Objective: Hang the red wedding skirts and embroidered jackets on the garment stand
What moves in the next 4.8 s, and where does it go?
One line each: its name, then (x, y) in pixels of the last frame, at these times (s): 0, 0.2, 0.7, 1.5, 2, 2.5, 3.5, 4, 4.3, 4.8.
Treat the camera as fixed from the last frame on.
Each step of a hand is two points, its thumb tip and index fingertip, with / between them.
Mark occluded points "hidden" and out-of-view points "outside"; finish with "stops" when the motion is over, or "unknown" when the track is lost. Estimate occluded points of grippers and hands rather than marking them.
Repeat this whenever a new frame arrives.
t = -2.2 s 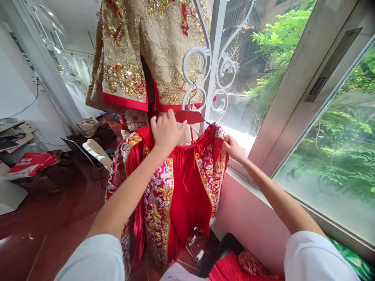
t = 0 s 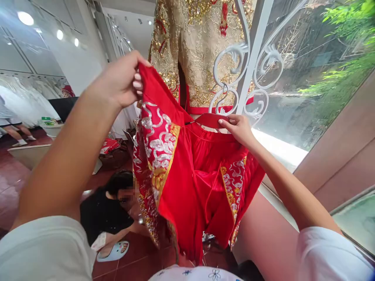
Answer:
red embroidered pleated skirt: (201, 188) (205, 188) (198, 184) (207, 178) (204, 177) (206, 175) (204, 172) (195, 178) (195, 175) (196, 171)
right hand: (218, 120)/(233, 128) (219, 121)/(229, 129) (248, 140)/(242, 138) (229, 172)/(239, 154) (227, 183)/(229, 177) (217, 183)/(215, 182) (216, 196)/(214, 198) (213, 203)/(214, 209) (213, 208)/(215, 213) (215, 201)/(213, 204)

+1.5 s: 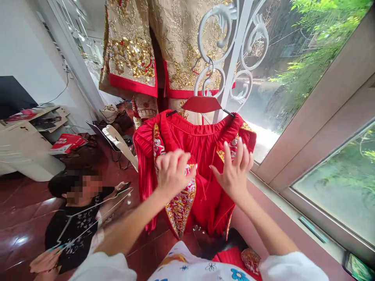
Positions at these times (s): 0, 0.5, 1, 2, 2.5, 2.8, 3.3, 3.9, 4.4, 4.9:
red embroidered pleated skirt: (196, 168) (192, 167) (194, 165) (191, 162) (182, 169) (182, 166) (182, 161) (180, 161) (183, 158) (183, 154)
left hand: (193, 161)/(189, 153) (200, 171)/(194, 175) (190, 164)/(190, 167) (185, 170)/(187, 174) (196, 216)/(197, 212) unknown
right hand: (218, 159)/(228, 140) (215, 170)/(216, 164) (206, 171)/(203, 170) (204, 183)/(203, 185) (202, 191)/(203, 195) (202, 195)/(204, 199) (204, 188)/(202, 191) (205, 186)/(202, 188) (212, 161)/(220, 165) (211, 161)/(214, 169)

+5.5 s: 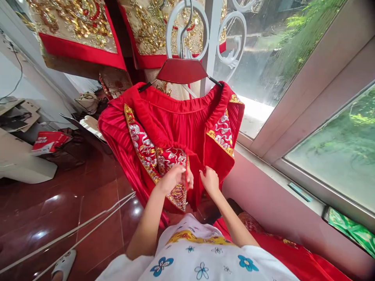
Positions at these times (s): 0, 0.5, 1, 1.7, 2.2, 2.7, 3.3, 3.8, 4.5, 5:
red embroidered pleated skirt: (173, 144) (174, 147) (173, 145) (171, 145) (179, 153) (181, 156) (190, 157) (183, 157) (183, 157) (180, 151)
left hand: (186, 168)/(188, 180) (197, 177)/(199, 173) (195, 166)/(198, 167) (200, 169)/(201, 171) (144, 130)/(150, 115) (135, 86)/(136, 84) (116, 78)/(129, 85) (142, 86)/(147, 99) (203, 140)/(201, 144) (202, 169)/(198, 166)
right hand: (201, 171)/(202, 171) (199, 159)/(200, 162) (196, 163)/(197, 167) (197, 136)/(201, 142) (228, 105)/(215, 97) (235, 75)/(232, 76) (242, 97)/(236, 92) (236, 103)/(236, 85) (203, 139)/(200, 141) (201, 165)/(203, 170)

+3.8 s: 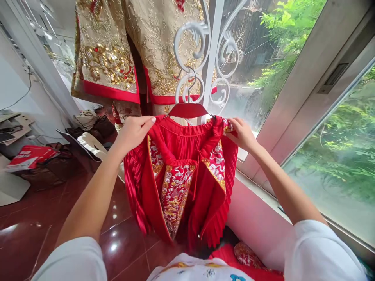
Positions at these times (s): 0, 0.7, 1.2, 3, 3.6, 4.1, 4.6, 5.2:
left hand: (155, 119)/(156, 127) (199, 161)/(197, 165) (198, 187)/(194, 185) unknown
right hand: (225, 132)/(225, 119) (199, 160)/(196, 161) (197, 184)/(199, 189) (252, 139)/(253, 141) (275, 127)/(279, 129) (224, 138)/(223, 126) (208, 135)/(205, 139) (199, 147)/(203, 152)

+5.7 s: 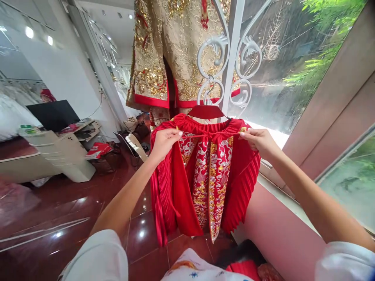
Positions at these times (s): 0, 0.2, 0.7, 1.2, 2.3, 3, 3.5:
red embroidered pleated skirt: (202, 176) (203, 176) (204, 172) (199, 169) (198, 167) (198, 164) (201, 166)
left hand: (182, 133)/(181, 136) (181, 138)/(184, 140) (216, 126)/(211, 127) (212, 134)/(210, 136) (198, 136)/(186, 144) (193, 119)/(186, 133) (182, 129)/(181, 119)
right hand: (241, 133)/(243, 138) (235, 146)/(232, 149) (212, 127)/(209, 131) (212, 130)/(214, 135) (239, 135)/(232, 134) (239, 117)/(246, 130) (247, 124)/(246, 117)

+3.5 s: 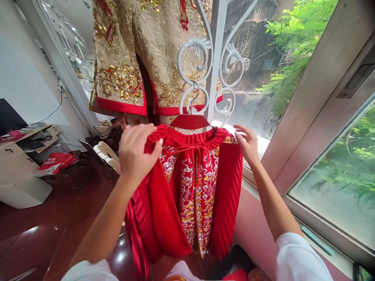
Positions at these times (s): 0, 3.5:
red embroidered pleated skirt: (187, 187) (161, 184)
red embroidered jacket: (246, 276) (223, 264)
left hand: (162, 145)/(161, 133) (178, 197)/(193, 190)

